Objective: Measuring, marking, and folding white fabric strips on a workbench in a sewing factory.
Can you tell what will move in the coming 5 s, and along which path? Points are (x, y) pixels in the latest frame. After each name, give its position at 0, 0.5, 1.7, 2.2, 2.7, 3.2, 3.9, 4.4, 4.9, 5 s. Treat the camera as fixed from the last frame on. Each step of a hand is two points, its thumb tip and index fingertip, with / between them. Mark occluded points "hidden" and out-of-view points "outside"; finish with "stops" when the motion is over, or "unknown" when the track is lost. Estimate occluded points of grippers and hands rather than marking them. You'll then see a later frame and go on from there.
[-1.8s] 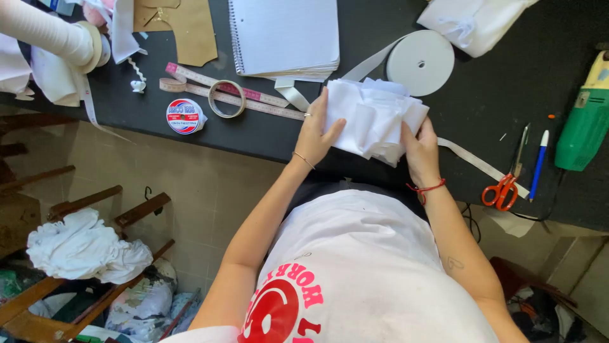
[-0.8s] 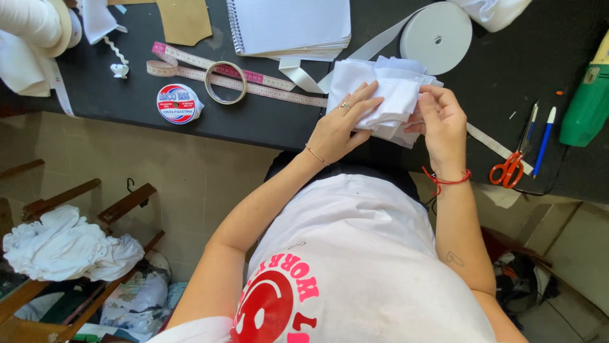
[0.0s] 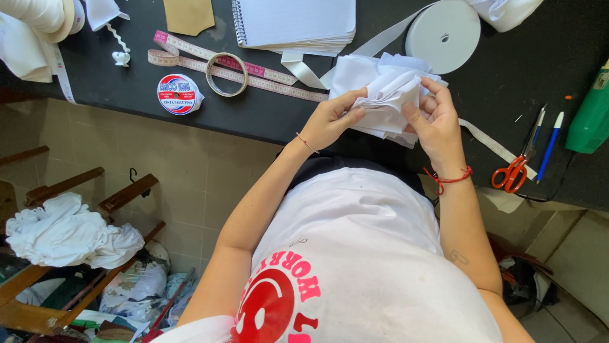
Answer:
folded stack of white fabric pieces: (385, 95) (385, 95) (374, 94) (397, 88) (393, 91) (394, 92) (394, 91) (400, 98) (295, 85) (302, 92)
long stack of white fabric cutouts: hidden hidden (294, 80) (307, 80) (307, 80) (307, 80) (307, 80) (317, 79) (387, 95) (390, 99)
left hand: (363, 110)/(372, 91) (347, 87)/(359, 73) (321, 109)/(321, 95) (389, 104)/(367, 90) (371, 99)/(360, 80) (370, 123)/(392, 80) (371, 89)/(346, 64) (387, 114)/(383, 92) (271, 112)/(278, 79) (274, 117)/(282, 85)
right hand: (406, 101)/(420, 79) (386, 112)/(423, 74) (392, 115)/(430, 73) (399, 125)/(427, 90) (406, 126)/(430, 101) (419, 125)/(424, 128) (422, 102)/(477, 73) (452, 109)/(478, 91) (478, 106)/(488, 94) (461, 94)/(465, 86)

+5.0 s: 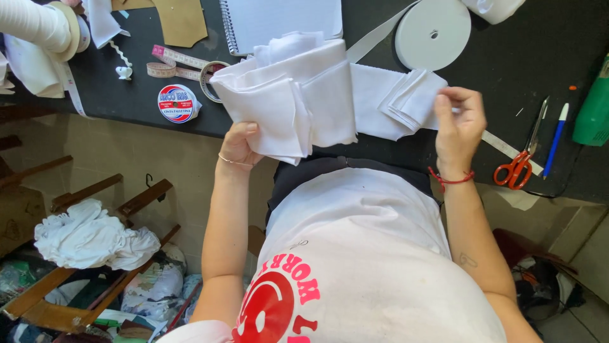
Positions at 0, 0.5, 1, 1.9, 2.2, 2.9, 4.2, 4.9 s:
folded stack of white fabric pieces: (285, 99) (339, 97) (334, 93) (340, 89) (332, 94) (346, 91) stops
long stack of white fabric cutouts: (371, 102) (285, 88) stops
roll of masking tape: (215, 81) (215, 81) (215, 81) (215, 81) (215, 81) (215, 81) (354, 165) (365, 153)
blue pen with white cap: (556, 140) (556, 140) (556, 140) (556, 140) (556, 140) (556, 140) (556, 137) (424, 120)
left hand: (259, 125)/(265, 94) (326, 108)/(288, 75) (324, 117)/(321, 85) (368, 150)/(382, 117) (335, 144)/(339, 142) (187, 127)/(176, 104) (332, 169)/(335, 175) (363, 149)/(362, 165)
right hand: (441, 94)/(445, 87) (366, 84)/(369, 75) (348, 107)/(366, 75) (371, 97)/(368, 73) (350, 113)/(351, 76) (534, 122)/(559, 122) (556, 129)/(562, 134) (409, 132)/(417, 116)

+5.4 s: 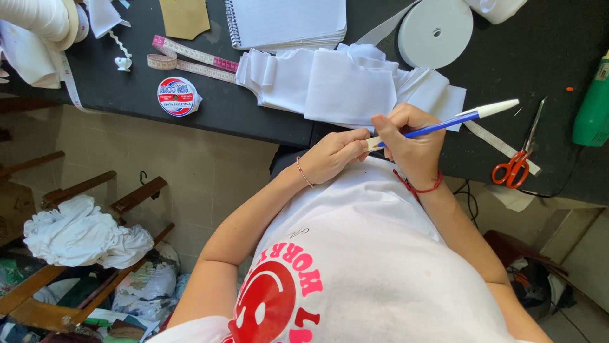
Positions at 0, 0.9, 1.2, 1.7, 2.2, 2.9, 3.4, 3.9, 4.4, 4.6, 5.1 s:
roll of masking tape: (371, 145) (374, 147) (373, 147) (374, 146) (374, 147) (374, 146) (374, 147) (373, 147) (359, 124) (353, 116) (333, 112)
blue pen with white cap: (445, 124) (445, 120) (448, 122) (447, 120) (447, 122) (449, 121) (447, 121) (446, 122) (432, 164) (398, 165) (375, 147)
left hand: (365, 142)/(367, 156) (364, 145)/(367, 157) (364, 147)/(368, 157) (364, 146)/(367, 156) (365, 146)/(370, 155) (364, 146)/(369, 156) (365, 145)/(366, 158) (365, 146)/(367, 158) (362, 137)/(362, 143) (361, 133)/(360, 138) (355, 118)/(354, 112)
right hand: (376, 114)/(388, 139) (377, 111)/(386, 142) (380, 111)/(387, 141) (380, 110)/(388, 141) (383, 108)/(387, 140) (385, 108)/(388, 140) (386, 105)/(389, 139) (385, 107)/(386, 140) (404, 109)/(395, 86) (372, 121)/(370, 110) (369, 107)/(371, 119)

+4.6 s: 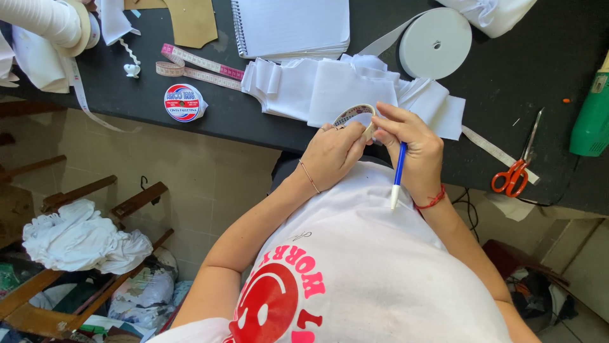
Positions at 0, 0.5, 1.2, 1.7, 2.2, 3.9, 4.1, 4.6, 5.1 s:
roll of masking tape: (355, 124) (336, 119) (225, 62) (227, 72) stops
blue pen with white cap: (400, 170) (380, 152) (356, 113) (521, 74) (505, 102) (507, 109) stops
white bodysuit-shaped fabric piece: hidden hidden hidden hidden hidden (346, 99) (346, 99) (315, 95) (311, 89)
left hand: (363, 139)/(362, 145) (357, 125)/(356, 119) (237, 69)/(232, 49) (265, 247)/(280, 221) (356, 173)/(351, 167) (280, 105)/(267, 102) (277, 102)/(265, 99) (264, 90)/(267, 87) (290, 106)/(273, 81)
right hand: (375, 128)/(373, 118) (371, 114)/(373, 126) (350, 111)/(358, 102) (510, 79)/(528, 84) (503, 110)/(528, 94) unknown

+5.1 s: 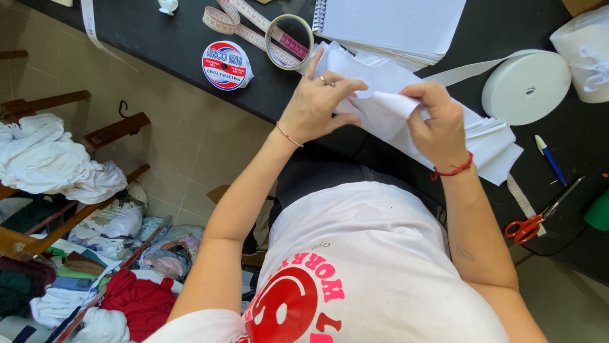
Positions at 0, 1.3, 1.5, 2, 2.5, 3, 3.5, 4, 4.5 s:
roll of masking tape: (289, 42) (289, 42) (289, 42) (289, 42) (289, 45) (397, 163) (410, 155) (406, 147) (409, 178)
blue pen with white cap: (551, 160) (551, 160) (551, 160) (551, 160) (540, 158) (599, 164) (501, 207) (464, 203) (521, 177)
white bodysuit-shaped fabric piece: (390, 103) (456, 72) (446, 64) (456, 66) (451, 85) stops
left hand: (366, 119)/(361, 89) (404, 2)/(398, 26) (393, 3)/outside (392, 57)/(400, 3) (302, 72)/(300, 69) (393, 168)/(385, 176) (422, 176)/(410, 179) (418, 170)/(409, 173) (414, 175)/(406, 190)
right hand: (412, 107)/(401, 99) (530, 7)/(525, 19) (512, 4)/(521, 9) (542, 68)/(550, 49) (540, 156)/(549, 155) (597, 164)/(603, 163) (484, 161)/(478, 148) (454, 175)/(445, 163) (439, 166)/(456, 181)

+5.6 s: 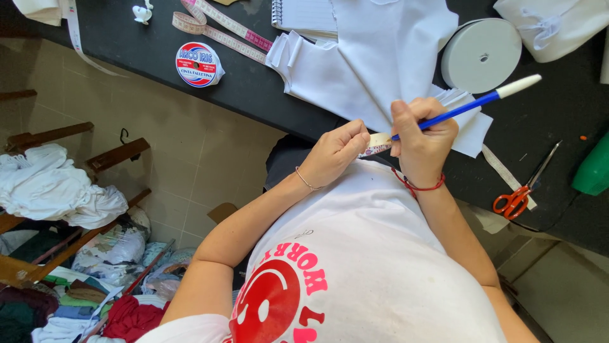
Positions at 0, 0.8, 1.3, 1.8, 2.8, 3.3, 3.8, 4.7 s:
roll of masking tape: (375, 145) (374, 143) (373, 144) (372, 143) (324, 94) outside outside outside
blue pen with white cap: (466, 107) (456, 107) (453, 110) (451, 107) (365, 129) (363, 2) (359, 10) outside
left hand: (367, 136)/(364, 152) (367, 137)/(363, 152) (366, 138)/(361, 152) (366, 137)/(362, 152) (345, 99)/(344, 94) outside outside outside
right hand: (399, 104)/(403, 127) (381, 109)/(388, 132) (378, 110)/(384, 133) (378, 108)/(385, 133) (357, 90)/(357, 95) outside outside outside

